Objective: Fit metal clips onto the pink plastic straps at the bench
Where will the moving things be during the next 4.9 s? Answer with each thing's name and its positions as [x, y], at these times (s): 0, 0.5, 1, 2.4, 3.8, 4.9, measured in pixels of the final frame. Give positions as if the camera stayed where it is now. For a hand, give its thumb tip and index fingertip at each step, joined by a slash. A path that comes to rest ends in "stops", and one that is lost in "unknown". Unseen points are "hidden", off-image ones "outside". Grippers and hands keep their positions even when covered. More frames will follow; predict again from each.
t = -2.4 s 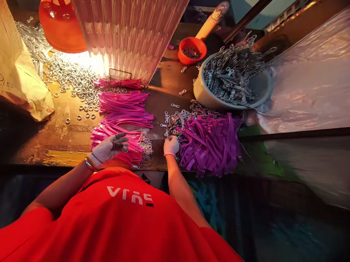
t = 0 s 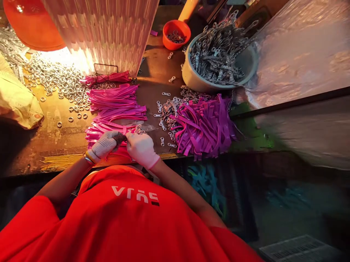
pink plastic strap: [124, 137] [122, 145] [123, 147] hidden hidden hidden
metal clip: [127, 136] [125, 143] [129, 149] hidden hidden hidden
metal clip: hidden hidden hidden [157, 127] [143, 143] [120, 143]
left hand: [128, 138]/[121, 143] [120, 148]/[118, 153] [119, 148]/[116, 149] [114, 148]/[111, 141] unknown
right hand: [128, 140]/[127, 137] [122, 152]/[123, 140] [125, 154]/[132, 151] [159, 128]/[156, 127] [143, 141]/[142, 147] [123, 146]/[122, 145]

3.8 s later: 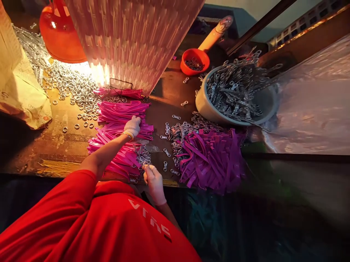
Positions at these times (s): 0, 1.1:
metal clip: [145, 166] [121, 162]
right hand: [146, 165]/[144, 170] [124, 166]/[123, 164]

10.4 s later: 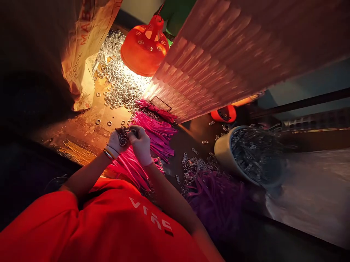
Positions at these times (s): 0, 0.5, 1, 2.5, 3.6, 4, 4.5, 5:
handful of metal clips: [122, 137] [119, 138] [121, 139] [119, 139] [119, 128] [131, 143] [138, 153] [138, 155]
left hand: [125, 128]/[127, 128] [122, 128]/[129, 129] [126, 132]/[127, 130] [121, 133]/[125, 132] [122, 124]/[126, 123] [138, 143]/[139, 141] [145, 155]/[139, 159] [140, 157]/[137, 158]
right hand: [129, 133]/[129, 129] [129, 133]/[130, 129] [132, 134]/[134, 131] [131, 151]/[131, 147] [142, 149]/[143, 146] [146, 147]/[146, 147] [148, 154]/[148, 151] [145, 158]/[141, 154]

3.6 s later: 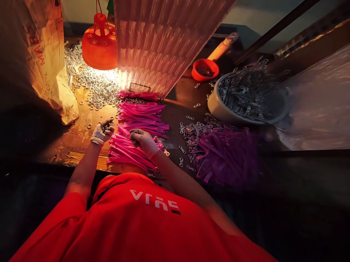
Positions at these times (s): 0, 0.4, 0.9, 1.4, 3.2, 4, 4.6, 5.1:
handful of metal clips: [107, 127] [120, 134] [129, 140] [131, 143] [54, 135] [140, 148] [145, 152] [154, 147]
left hand: [109, 122]/[112, 120] [127, 132]/[127, 130] [135, 139]/[132, 145] [133, 144]/[131, 146] [64, 126]/[64, 125] [146, 143]/[146, 142] [152, 151]/[149, 154] [161, 144]/[157, 147]
right hand: [129, 134]/[131, 133] [133, 133]/[134, 132] [137, 137]/[137, 135] [136, 141]/[131, 140] [131, 161]/[131, 159] [147, 146]/[148, 142] [151, 149]/[149, 144] [162, 147]/[161, 153]

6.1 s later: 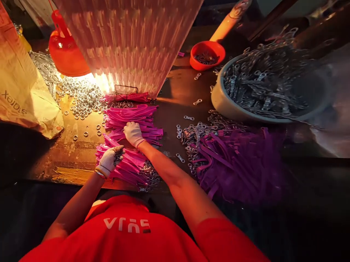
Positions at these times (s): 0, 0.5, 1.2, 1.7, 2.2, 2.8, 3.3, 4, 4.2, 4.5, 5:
handful of metal clips: [118, 155] [110, 146] [121, 164] [124, 162] [127, 167] [117, 156] [124, 160] [132, 166] [131, 166] [130, 166] [127, 163]
pink plastic strap: [125, 130] [120, 152] [131, 159] [134, 161] [132, 158] [128, 157] hidden hidden hidden hidden hidden
metal clip: hidden hidden hidden hidden hidden hidden [177, 153] [135, 157] [134, 157] [140, 156] [137, 157]
left hand: [122, 147]/[123, 146] [114, 140]/[116, 137] [130, 160]/[126, 164] [134, 164]/[131, 166] [136, 169]/[130, 172] [123, 164]/[125, 163] unknown
right hand: [124, 131]/[125, 131] [122, 157]/[121, 159] [135, 160]/[132, 153] [135, 162]/[136, 150] [135, 167]/[139, 158] [128, 161]/[134, 156] [177, 155]/[179, 152] [141, 164]/[133, 156] [137, 162]/[131, 155] [140, 159]/[136, 153] [137, 155]/[137, 160]

